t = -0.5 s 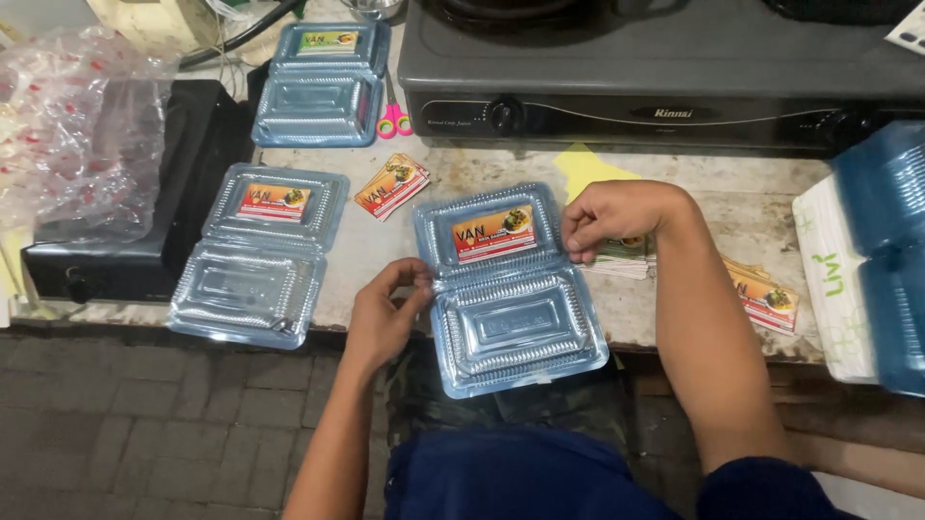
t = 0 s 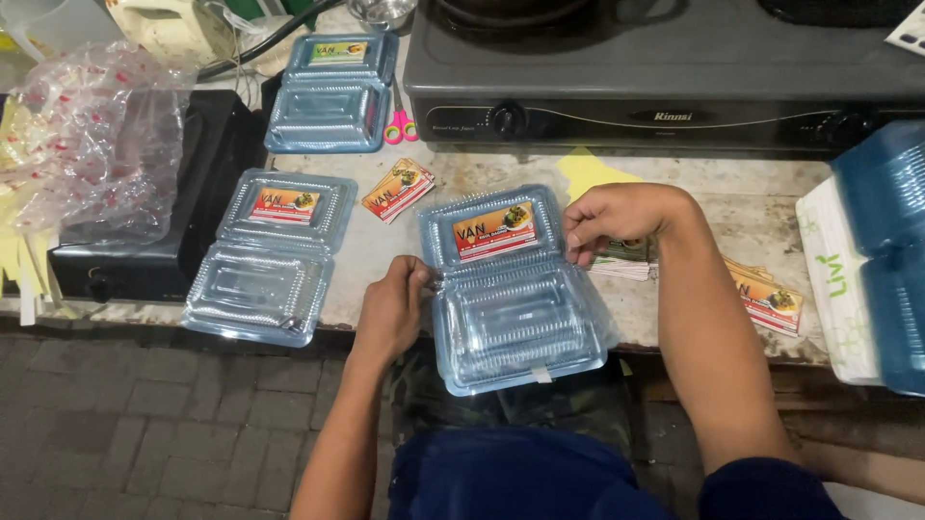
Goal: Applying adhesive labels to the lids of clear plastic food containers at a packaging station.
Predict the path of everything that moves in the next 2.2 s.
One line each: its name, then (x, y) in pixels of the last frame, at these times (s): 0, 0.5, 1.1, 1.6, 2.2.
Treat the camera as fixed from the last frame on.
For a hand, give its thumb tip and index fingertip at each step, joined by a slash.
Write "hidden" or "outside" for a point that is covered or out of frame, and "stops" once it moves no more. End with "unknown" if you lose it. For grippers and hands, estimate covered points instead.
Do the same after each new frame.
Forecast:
clear plastic clamshell container with orange label: (512, 277) (510, 270) (498, 261) (261, 255) (271, 262)
left hand: (421, 270)/(427, 280) (420, 267)/(422, 277) (402, 258)/(409, 261) (173, 220)/(186, 228) (237, 221)/(219, 209)
right hand: (570, 246)/(571, 255) (572, 237)/(570, 249) (566, 222)/(563, 227) (561, 236)/(547, 229) (535, 185)/(533, 172)

